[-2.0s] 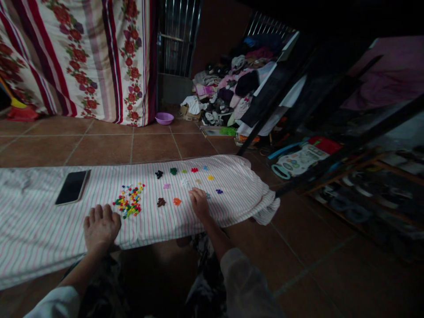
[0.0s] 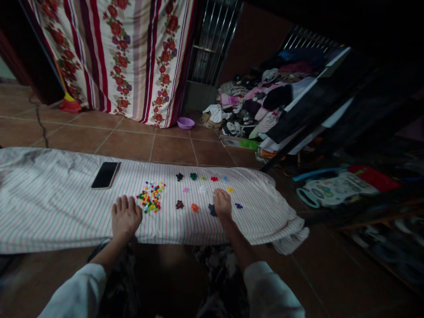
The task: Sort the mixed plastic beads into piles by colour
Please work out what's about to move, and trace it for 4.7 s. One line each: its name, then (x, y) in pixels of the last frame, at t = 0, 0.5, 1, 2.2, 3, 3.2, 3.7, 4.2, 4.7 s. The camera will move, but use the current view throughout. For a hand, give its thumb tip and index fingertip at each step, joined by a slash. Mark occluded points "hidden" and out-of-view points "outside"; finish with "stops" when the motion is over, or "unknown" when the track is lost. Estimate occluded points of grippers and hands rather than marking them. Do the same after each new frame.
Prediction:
right hand: (217, 196)/(213, 192) (184, 183)/(181, 174) (179, 181)/(177, 174) (186, 179)/(181, 174) (169, 189)/(163, 188) (160, 192)/(155, 192) (154, 190)/(152, 191) stops

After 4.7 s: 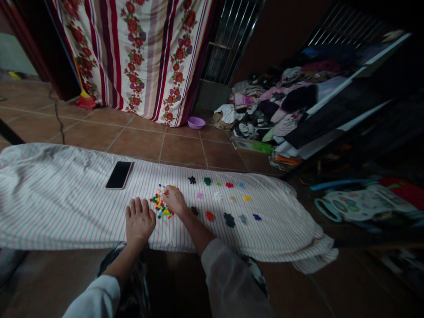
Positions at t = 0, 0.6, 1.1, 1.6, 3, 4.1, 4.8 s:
pile of mixed colourful beads: (161, 202) (161, 202) (161, 202) (161, 202) (167, 193) (160, 195) (162, 198)
small brown bead: hidden (171, 200) (192, 207) (190, 207) hidden hidden hidden
left hand: (150, 211)/(145, 200) (151, 211)/(146, 200) (150, 211)/(144, 200) (150, 211)/(144, 200) (177, 205)/(181, 192) (168, 197)/(169, 190) (168, 210)/(171, 196)
right hand: (165, 194)/(163, 194) (173, 203)/(169, 200) (196, 208)/(192, 207) (189, 209)/(188, 205) stops

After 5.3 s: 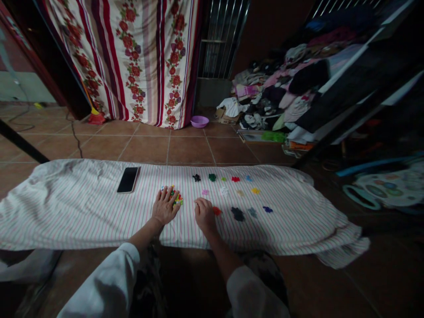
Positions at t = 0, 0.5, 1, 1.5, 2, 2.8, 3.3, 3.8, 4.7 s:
left hand: (178, 204)/(179, 191) (172, 216)/(175, 202) (170, 217)/(171, 201) (154, 210)/(151, 200) (156, 211)/(152, 200) stops
right hand: (198, 205)/(193, 203) (198, 205)/(193, 203) (197, 205)/(193, 203) (197, 206)/(193, 203) (197, 206)/(193, 202) (164, 197)/(160, 197) (162, 196)/(160, 199) (164, 197)/(162, 198) (169, 197)/(167, 194)

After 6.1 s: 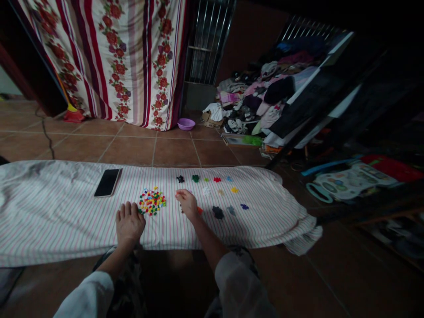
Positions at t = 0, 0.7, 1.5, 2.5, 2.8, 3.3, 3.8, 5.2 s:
small orange bead: hidden (192, 193) (199, 207) (197, 209) (197, 209) (198, 210) hidden hidden

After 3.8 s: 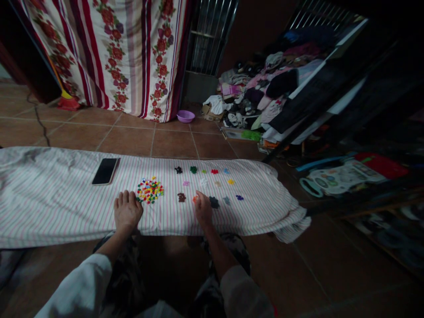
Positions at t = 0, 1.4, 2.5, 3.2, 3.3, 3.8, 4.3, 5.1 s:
small orange bead: hidden hidden hidden hidden hidden (145, 186) (151, 190) (184, 191)
right hand: (199, 199)/(196, 193) (149, 193)/(144, 193) (145, 190)/(144, 189) (145, 191)/(145, 189) (145, 191)/(145, 189) (145, 186)/(145, 186) (153, 191)/(153, 192) (186, 193)/(184, 192)

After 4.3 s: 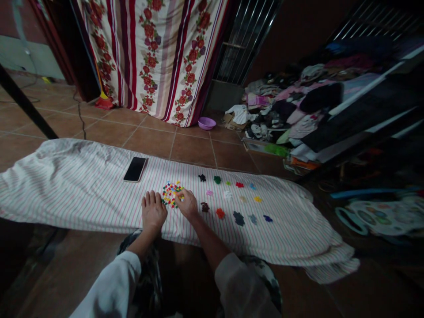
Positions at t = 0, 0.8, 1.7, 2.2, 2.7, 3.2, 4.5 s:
small orange bead: (176, 195) (210, 202) (218, 209) (218, 209) (217, 210) (216, 209) hidden
right hand: (178, 197)/(177, 197) (212, 205)/(210, 203) (222, 210)/(217, 206) (222, 210)/(217, 208) (218, 210)/(214, 208) (216, 210)/(214, 207) (204, 202)/(199, 199)

